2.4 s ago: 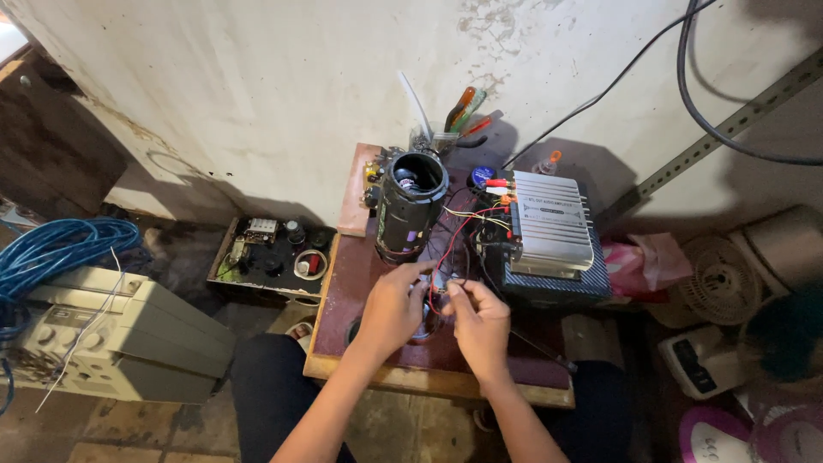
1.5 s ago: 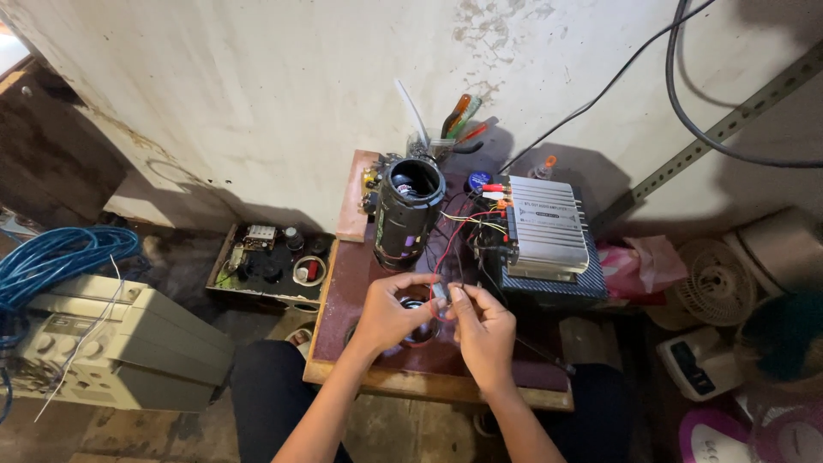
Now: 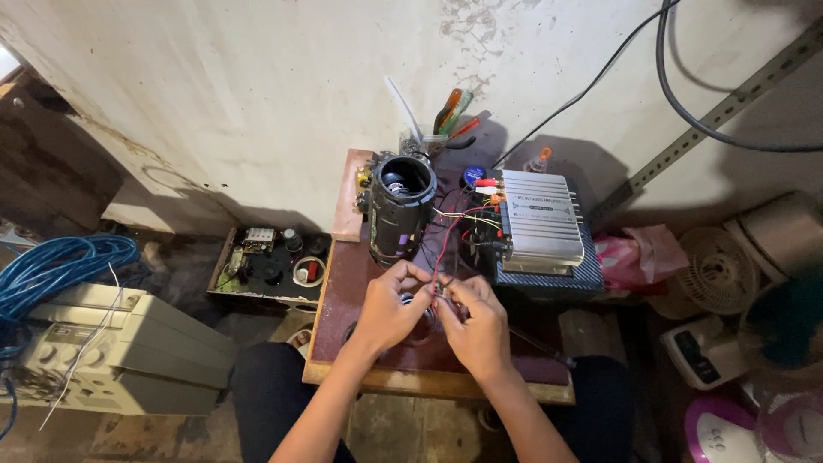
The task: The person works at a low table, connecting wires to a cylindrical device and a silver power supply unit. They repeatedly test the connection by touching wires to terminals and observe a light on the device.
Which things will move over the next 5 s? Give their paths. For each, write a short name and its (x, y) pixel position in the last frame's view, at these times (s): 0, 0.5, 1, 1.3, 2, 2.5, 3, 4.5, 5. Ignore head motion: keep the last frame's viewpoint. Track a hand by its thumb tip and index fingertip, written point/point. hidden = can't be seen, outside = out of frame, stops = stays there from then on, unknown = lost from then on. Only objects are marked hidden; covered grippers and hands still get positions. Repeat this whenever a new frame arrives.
left hand: (431, 291)/(432, 280) (422, 286)/(432, 284) (426, 286)/(435, 283) (426, 286)/(429, 284) (431, 281)/(437, 278) (431, 275)/(440, 272) (441, 288)/(441, 257) (439, 286)/(443, 282) (434, 276)/(442, 280)
right hand: (439, 301)/(440, 277) (432, 293)/(432, 279) (431, 290)/(434, 279) (431, 289)/(434, 280) (439, 281)/(443, 272) (441, 280)/(448, 269) (440, 278)/(447, 267) (458, 294)/(452, 289) (456, 293)/(446, 291)

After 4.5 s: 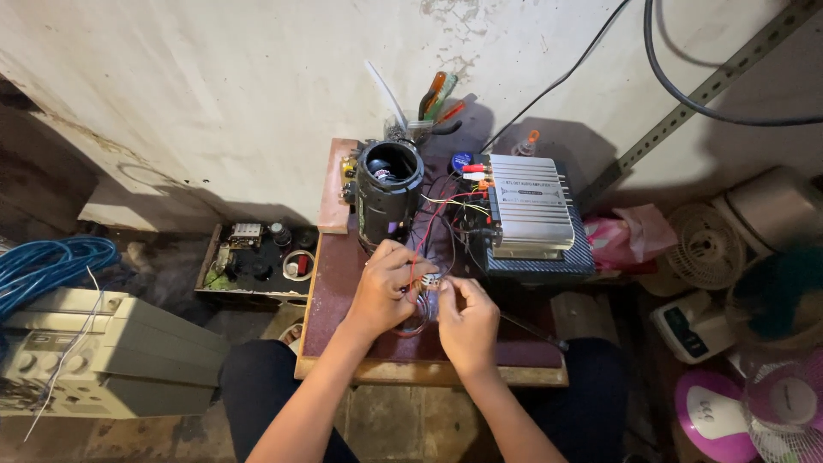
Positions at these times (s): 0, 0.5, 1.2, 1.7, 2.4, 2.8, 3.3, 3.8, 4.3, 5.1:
black cylindrical speaker body: (387, 194) (387, 194) (387, 194) (387, 194) (387, 194) (387, 194) (387, 194) (387, 194) (387, 194) (376, 218)
small wired connector module: (431, 279) (427, 277) (426, 274) (429, 277) (424, 224) stops
red and black power wires: (430, 228) (422, 227) (424, 228) (422, 231) (452, 234) (441, 236) (446, 239) (429, 259) stops
left hand: (430, 277)/(434, 272) (424, 267)/(433, 271) (429, 268)/(430, 269) (423, 284)/(431, 276) (424, 311)/(432, 319) (394, 272)/(403, 269) (389, 274)/(394, 279) (364, 252)/(337, 217) (397, 251)/(353, 211) (330, 280)/(321, 257)
right hand: (449, 284)/(444, 279) (448, 283)/(438, 281) (444, 282)/(448, 267) (445, 262)/(438, 263) (431, 267)/(430, 271) (425, 272)/(423, 273) (416, 286)/(412, 274) (429, 304)/(430, 281) (406, 174)/(415, 138) (376, 228)/(364, 151)

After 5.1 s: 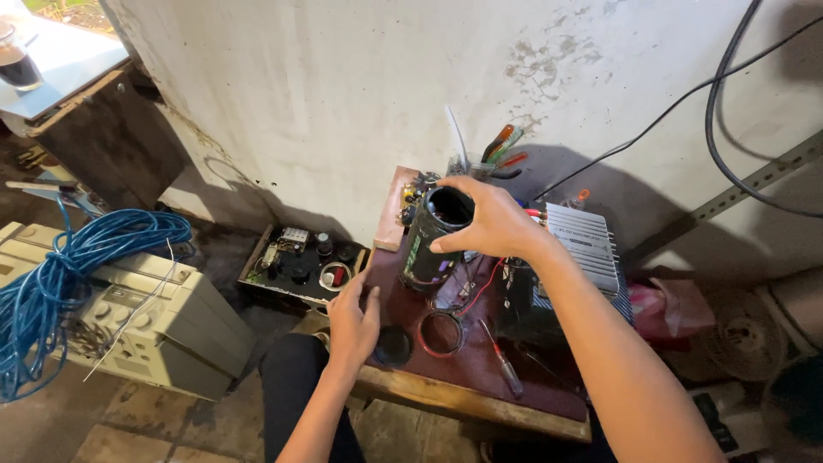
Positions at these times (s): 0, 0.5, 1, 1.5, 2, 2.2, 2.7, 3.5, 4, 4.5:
left hand: (376, 289)/(372, 268) (415, 296)/(413, 271) (426, 315)/(422, 275) (433, 316)/(427, 270) (435, 316)/(426, 269) (435, 317)/(425, 268) (431, 314)/(425, 268) (428, 313)/(426, 269) (425, 313)/(427, 269) (423, 317)/(426, 268)

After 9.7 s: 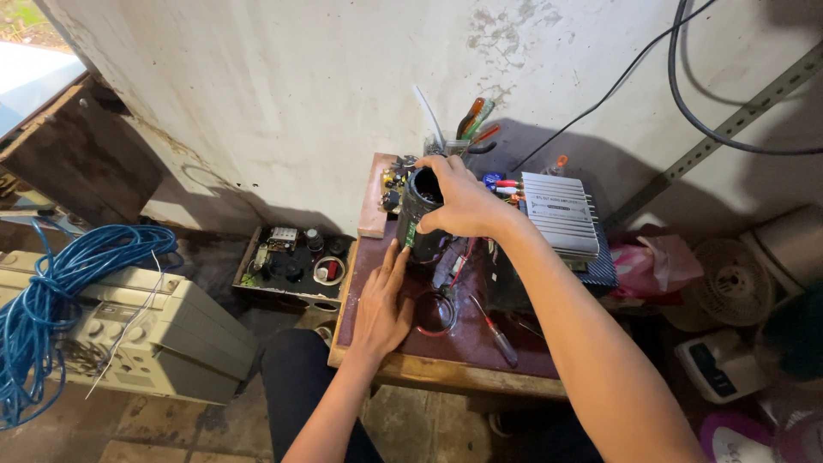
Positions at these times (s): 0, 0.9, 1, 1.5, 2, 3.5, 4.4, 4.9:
left hand: (405, 302)/(407, 250) (390, 254)/(375, 224) (407, 245)/(392, 210) (424, 253)/(415, 211) (419, 250)/(409, 206) stops
right hand: (421, 229)/(419, 166) (400, 211)/(442, 157) (385, 197)/(428, 151) (397, 209)/(407, 179) (400, 204)/(409, 178) stops

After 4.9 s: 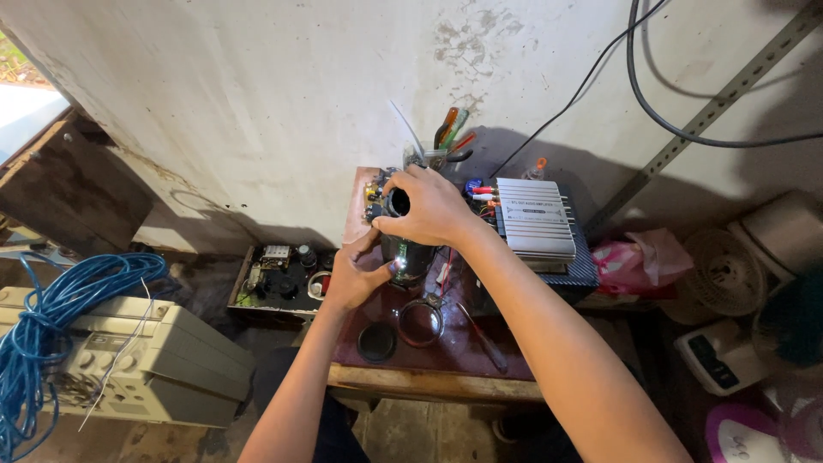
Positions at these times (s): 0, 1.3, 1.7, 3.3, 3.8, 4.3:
left hand: (404, 263)/(389, 221) (345, 324)/(339, 302) (346, 325)/(343, 305) (429, 401)/(437, 348) (431, 370)/(448, 351) (413, 379)/(415, 360)
right hand: (379, 220)/(385, 193) (369, 203)/(389, 175) (447, 269)/(444, 263) unknown

